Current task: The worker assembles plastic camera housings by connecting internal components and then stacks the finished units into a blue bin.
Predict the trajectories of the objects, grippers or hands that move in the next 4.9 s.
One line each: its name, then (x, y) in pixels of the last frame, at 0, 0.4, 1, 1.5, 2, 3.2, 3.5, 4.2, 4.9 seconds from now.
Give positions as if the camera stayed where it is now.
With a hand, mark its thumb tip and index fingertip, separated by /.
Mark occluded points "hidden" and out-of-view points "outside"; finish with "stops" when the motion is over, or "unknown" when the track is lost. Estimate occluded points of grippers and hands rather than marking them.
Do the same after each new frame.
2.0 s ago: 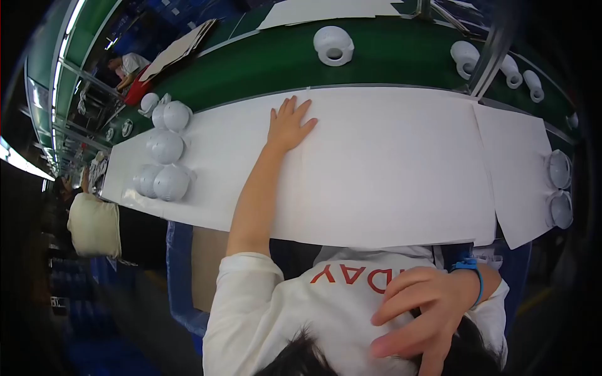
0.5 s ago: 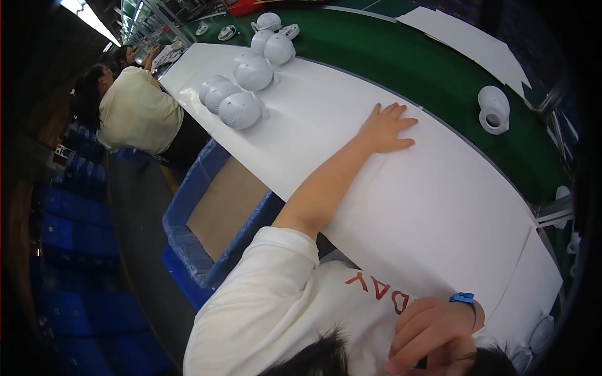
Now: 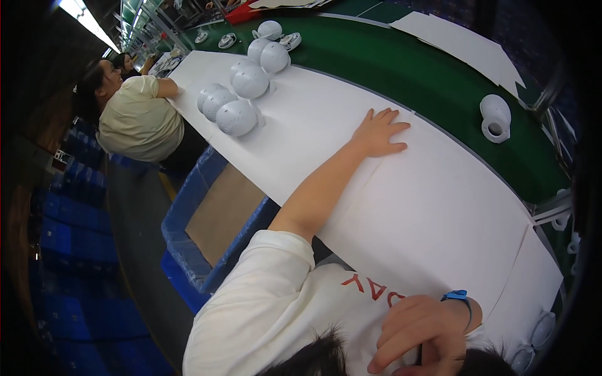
round camera front with circuit board and wire: (291, 41) (291, 41) (291, 41) (291, 41) (291, 41) (394, 92) (445, 210) (427, 236) (426, 218)
white dome shell with ring base: hidden hidden hidden hidden hidden hidden (524, 349) (504, 313) (488, 312)
right hand: (405, 370)/outside (408, 360)/outside (406, 348)/outside (409, 352)/(393, 365) (434, 319)/(455, 291) unknown

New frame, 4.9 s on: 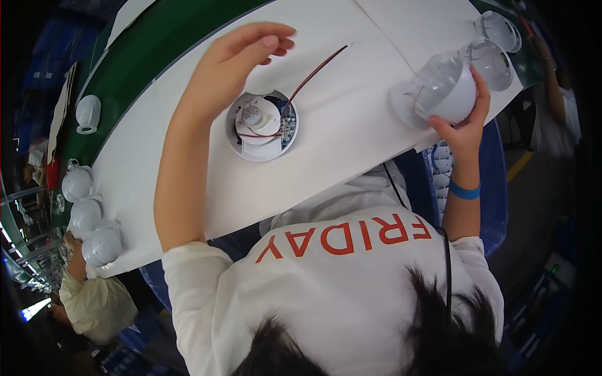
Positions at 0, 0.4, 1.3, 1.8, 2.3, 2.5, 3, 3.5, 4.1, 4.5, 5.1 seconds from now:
round camera front with circuit board and wire: (262, 125) (262, 125) (262, 125) (262, 125) (262, 125) (262, 125) (262, 125) (262, 125) (264, 101) (258, 90) (270, 93)
white dome shell with ring base: (442, 90) (390, 82) (397, 82) (395, 85) (389, 86) (389, 85) (386, 94) (379, 90) (340, 84) (357, 94) (314, 59)
left hand: (277, 43)/(291, 31) (342, 75)/(338, 55) (358, 73)/(355, 65) (360, 77)/(358, 72) (337, 82)/(348, 67) (335, 87)/(347, 67) (335, 95)/(342, 78) (338, 96)/(342, 80) (273, 130)/(237, 116) (237, 109)/(225, 93) (266, 122)/(231, 79)
right hand: (432, 121)/(468, 67) (436, 69)/(369, 56) (443, 92)/(368, 68) (441, 94)/(368, 66) (437, 85)/(361, 76) (440, 92)/(366, 74) (408, 111)/(367, 65) (415, 109)/(363, 65) (397, 76)/(350, 70) (409, 103)/(375, 77) (326, 81)/(333, 40)

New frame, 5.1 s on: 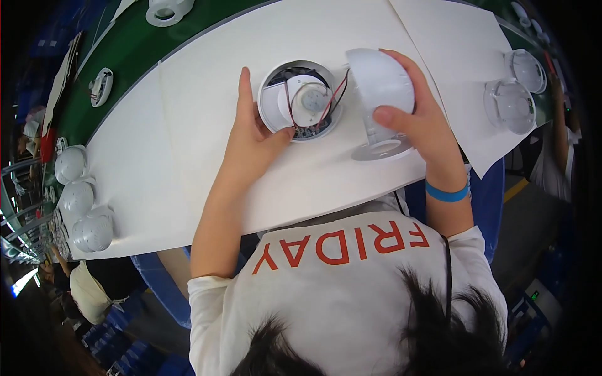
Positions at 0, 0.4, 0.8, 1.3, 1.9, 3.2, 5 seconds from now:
round camera front with circuit board and wire: (299, 101) (304, 116) (264, 89) (265, 91) (265, 95) (262, 106) (261, 111)
white dome shell with ring base: (381, 94) (360, 103) (339, 109) (319, 116) (313, 120) (308, 129) (338, 137)
left hand: (289, 133)/(253, 73) (291, 143)/(269, 91) (268, 135)/(231, 88) (275, 138)/(232, 96) (285, 142)/(231, 103) (270, 150)/(224, 115) (254, 150)/(211, 117)
right hand: (375, 111)/(385, 56) (350, 144)/(366, 62) (308, 179)/(364, 62) (289, 187)/(351, 77) (283, 185)/(349, 90) (276, 183)/(348, 108) (314, 231)/(374, 72)

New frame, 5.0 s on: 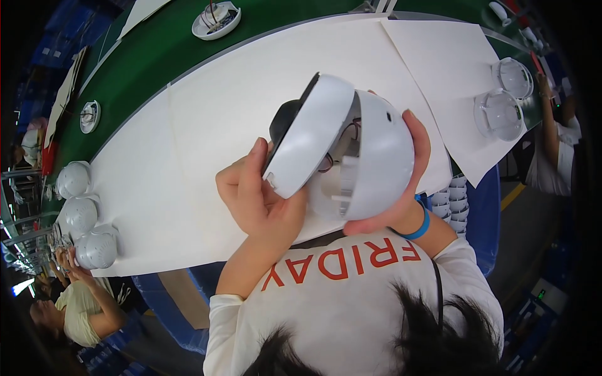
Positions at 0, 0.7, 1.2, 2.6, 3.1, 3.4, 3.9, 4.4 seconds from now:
round camera front with circuit board and wire: (306, 133) (304, 134) (288, 139) (270, 174) (249, 176) (227, 173) (178, 170) (177, 5)
white dome shell with ring base: (373, 158) (357, 160) (338, 162) (322, 173) (297, 167) (287, 167) (236, 161) (191, 10)
left hand: (286, 172)/(255, 137) (290, 173)/(262, 142) (288, 180)/(250, 152) (292, 244)/(252, 136) (288, 227)/(249, 107) (310, 226)/(242, 93) (287, 180)/(219, 83) outside
right hand: (351, 243)/(401, 102) (311, 220)/(399, 130) (293, 217)/(374, 151) (306, 250)/(343, 123) (301, 220)/(309, 108) (289, 196)/(314, 134) (281, 183)/(271, 153) (485, 174)/(520, 164)

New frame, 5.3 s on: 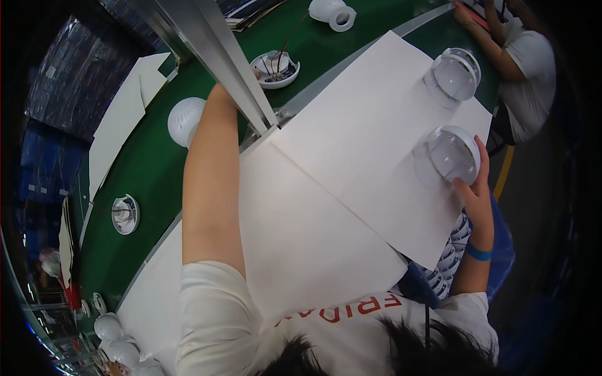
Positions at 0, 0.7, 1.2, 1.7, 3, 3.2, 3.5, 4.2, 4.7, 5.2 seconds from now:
round camera front with circuit board and wire: (275, 70) (152, 260) (225, 318) stops
white dome shell with ring base: (450, 157) (408, 210) (343, 271) (310, 298) (303, 320) (306, 318) (304, 323) (298, 326) (303, 322) (322, 297)
left hand: (253, 77)/(252, 77) (123, 244)/(133, 237) (209, 282)/(219, 271) (206, 322)/(183, 302) (274, 297)/(268, 299) (270, 297)/(265, 300) (270, 301)/(265, 305) (268, 303)/(261, 307) (272, 306)/(264, 311) (240, 304)/(239, 294)
right hand: (458, 182)/(475, 137) (446, 203)/(415, 171) (409, 242)/(347, 222) (365, 279)/(321, 255) (351, 337)/(302, 255) (352, 334)/(295, 253) (354, 340)/(295, 254) (339, 345)/(293, 256) (344, 341)/(294, 254) (356, 329)/(317, 240)

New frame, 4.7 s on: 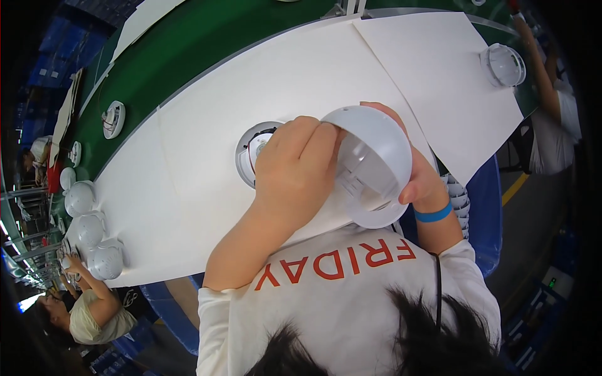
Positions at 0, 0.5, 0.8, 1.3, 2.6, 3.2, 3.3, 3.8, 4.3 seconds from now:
round camera front with circuit board and wire: (256, 152) (256, 152) (256, 152) (256, 152) (256, 152) (256, 152) (256, 152) (298, 160) (309, 153)
white dome shell with ring base: (371, 160) (390, 144) (401, 136) (401, 141) (403, 128) (403, 148) (402, 139) (391, 135) (391, 135)
round camera front with circuit board and wire: (184, 38) (184, 38) (184, 38) outside (137, 194) stops
round camera front with circuit board and wire: (114, 119) (114, 119) (114, 119) (114, 119) (153, 83) (176, 157) stops
left hand: (333, 141)/(331, 136) (312, 114)/(321, 97) outside outside (145, 88)/(150, 86) (146, 171)/(141, 160) (195, 189)/(189, 176) (280, 169)/(287, 165) (292, 161)/(296, 149)
right hand: (401, 202)/(363, 106) (412, 193)/(383, 106) (418, 178)/(402, 107) (429, 174)/(403, 111) (445, 150)/(407, 115) (411, 191)/(414, 102) (393, 191)/(424, 102) (343, 233)/(346, 224) (352, 159)/(353, 155)

